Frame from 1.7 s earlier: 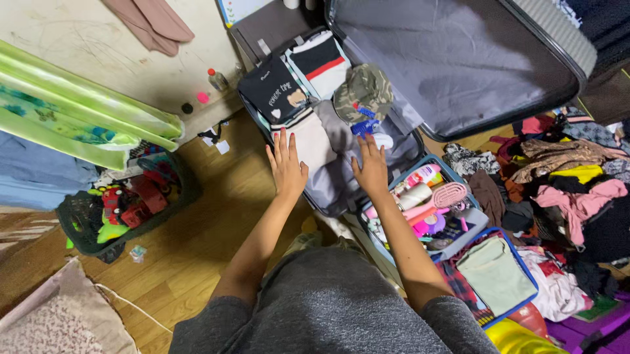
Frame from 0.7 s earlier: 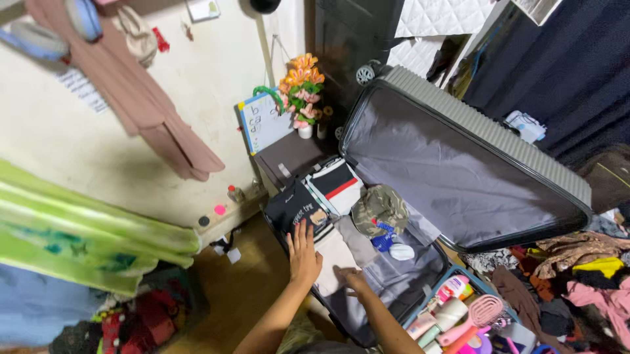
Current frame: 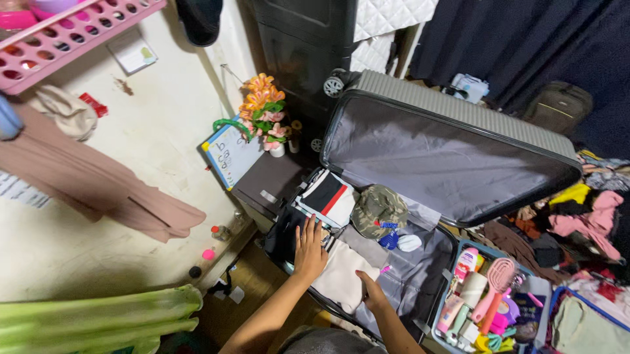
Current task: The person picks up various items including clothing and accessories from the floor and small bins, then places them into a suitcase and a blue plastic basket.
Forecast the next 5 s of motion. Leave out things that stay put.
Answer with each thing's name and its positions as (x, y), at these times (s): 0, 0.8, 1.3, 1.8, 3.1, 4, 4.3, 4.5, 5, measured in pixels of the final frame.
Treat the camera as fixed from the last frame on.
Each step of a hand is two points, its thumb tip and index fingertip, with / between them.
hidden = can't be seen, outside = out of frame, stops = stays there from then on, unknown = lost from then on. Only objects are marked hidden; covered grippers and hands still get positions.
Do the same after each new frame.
folded cream garment with black trim: (345, 275) (371, 261) (361, 235) (361, 220) (552, 348) outside outside outside outside
left hand: (322, 249)/(319, 221) (351, 248)/(350, 226) (340, 229)/(344, 222) (341, 216)/(348, 213) (493, 326)/(496, 319) outside outside/(515, 348) outside/(519, 349) outside
right hand: (356, 267)/(356, 268) (370, 239)/(362, 223) (366, 195)/(374, 175) (377, 233)/(385, 206) outside outside outside outside outside

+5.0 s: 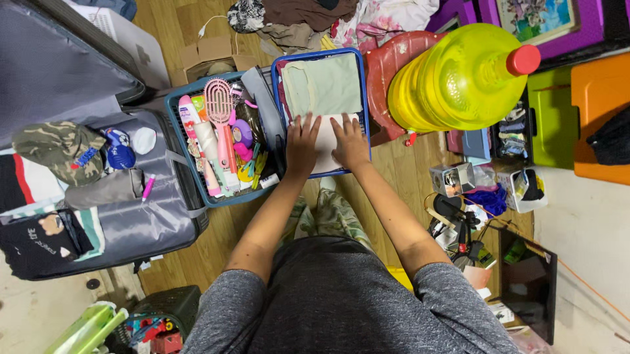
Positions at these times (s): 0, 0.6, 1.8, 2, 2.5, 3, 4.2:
small pink tube with clear cap: (148, 190) (148, 190) (148, 190) (148, 190) (148, 190) (148, 190) (115, 196)
left hand: (309, 147)/(315, 116) (318, 164)/(315, 117) (150, 270)/(90, 279) (137, 278)/(77, 286) (120, 270)/(60, 272) (109, 255)/(52, 252) (72, 211)/(80, 195)
right hand: (335, 154)/(333, 118) (340, 155)/(331, 120) (186, 222)/(160, 198) (173, 230)/(147, 208) (159, 222)/(132, 204) (160, 193)/(146, 187) (89, 226)/(87, 218)

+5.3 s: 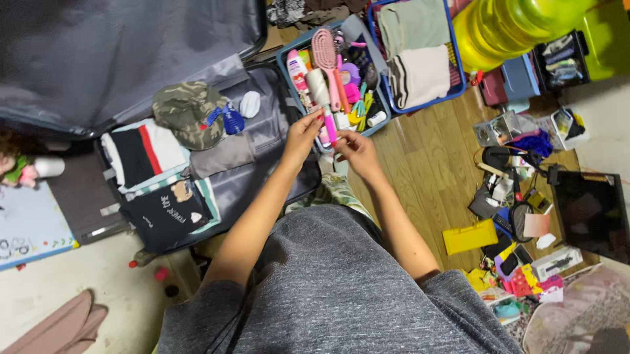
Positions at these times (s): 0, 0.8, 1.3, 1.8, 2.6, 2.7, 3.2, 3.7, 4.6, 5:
small pink tube with clear cap: (330, 126) (364, 94) (360, 100) (360, 100) (360, 100) (360, 100) (360, 100) (360, 100) hidden hidden
folded black printed T-shirt: (167, 213) (167, 213) (167, 213) (167, 213) (167, 213) (167, 213) (141, 212) (110, 216) (293, 135) (383, 111)
left hand: (319, 120)/(323, 112) (315, 115)/(318, 107) (290, 117)/(293, 109) (213, 167)/(213, 158) (128, 223)/(127, 216) (123, 229)/(122, 222) (150, 227)/(142, 224) (100, 232)/(114, 214) (272, 143)/(270, 121) (358, 113)/(362, 83)
right hand: (338, 143)/(335, 136) (369, 100)/(372, 96) (369, 89)/(369, 84) (264, 114)/(259, 109) (181, 191)/(177, 179) (173, 201)/(179, 188) (161, 214)/(161, 206) (126, 218)/(118, 206) (314, 140)/(311, 123) (393, 128)/(397, 113)

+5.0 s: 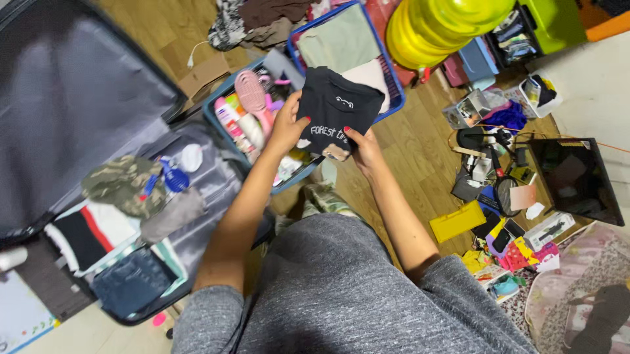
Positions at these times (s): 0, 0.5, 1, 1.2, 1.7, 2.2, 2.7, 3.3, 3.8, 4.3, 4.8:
folded black printed T-shirt: (335, 114) (357, 115) (359, 109) (352, 104) stops
folded black, red and white garment: (92, 233) (92, 233) (92, 233) (92, 233) (92, 233) (92, 233) (92, 233) (92, 233) (92, 233) (92, 233) (70, 229)
left hand: (310, 121)/(306, 90) (340, 95)/(358, 77) (340, 112)/(342, 72) (348, 131)/(348, 92) (343, 134)/(340, 98) (287, 136)/(254, 112) (185, 249)/(137, 266) (143, 282)/(96, 300) (118, 250)/(83, 247) (126, 233)/(97, 221) (115, 222)/(100, 213)
right hand: (347, 130)/(349, 113) (368, 132)/(381, 120) (358, 142)/(362, 137) (359, 128)/(369, 108) (351, 134)/(355, 95) (319, 121)/(318, 83) (232, 193)/(205, 168) (158, 244)/(121, 233) (136, 232)/(99, 221) (131, 210)/(101, 210) (122, 224)/(104, 214)

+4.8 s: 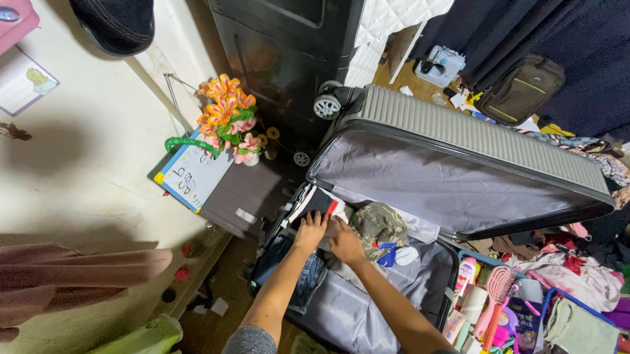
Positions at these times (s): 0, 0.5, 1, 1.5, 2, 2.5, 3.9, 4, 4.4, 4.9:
folded black, red and white garment: (320, 206) (328, 225) (316, 248) (393, 297) outside outside (537, 339) (538, 340) (559, 332) (559, 332)
left hand: (321, 226)/(325, 212) (320, 236)/(327, 220) (288, 224)/(306, 218) (363, 250)/(381, 264) (463, 340)/(463, 338) (530, 339)/(532, 328) (517, 342)/(541, 320) (525, 346)/(546, 323) (523, 320)/(530, 292) (418, 296)/(408, 271)
right hand: (333, 237)/(334, 220) (340, 220)/(332, 217) (333, 232)/(324, 225) (415, 292)/(413, 277) outside outside outside/(555, 335) outside/(554, 335) (556, 345)/(586, 331) (492, 312)/(515, 290)

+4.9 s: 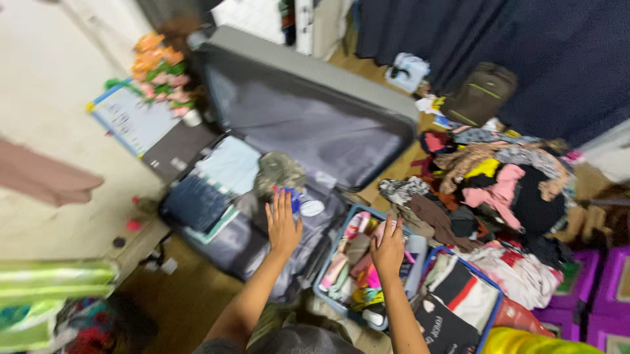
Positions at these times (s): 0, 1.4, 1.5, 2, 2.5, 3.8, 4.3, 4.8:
folded blue denim shorts: (197, 204) (197, 204) (191, 202) (193, 198) (202, 200) (375, 274) (432, 329) (441, 335)
left hand: (301, 220)/(285, 192) (210, 230)/(204, 210) (206, 224)/(204, 213) (200, 217)/(196, 205) (194, 203)/(207, 203) (354, 261)/(362, 255) (409, 317)/(416, 305) (413, 344)/(444, 314)
right hand: (373, 238)/(390, 215) (218, 225)/(206, 207) (218, 223)/(209, 206) (212, 194)/(211, 196) (214, 188)/(211, 193) (390, 285)/(421, 264) (445, 344)/(475, 333) (430, 349)/(460, 326)

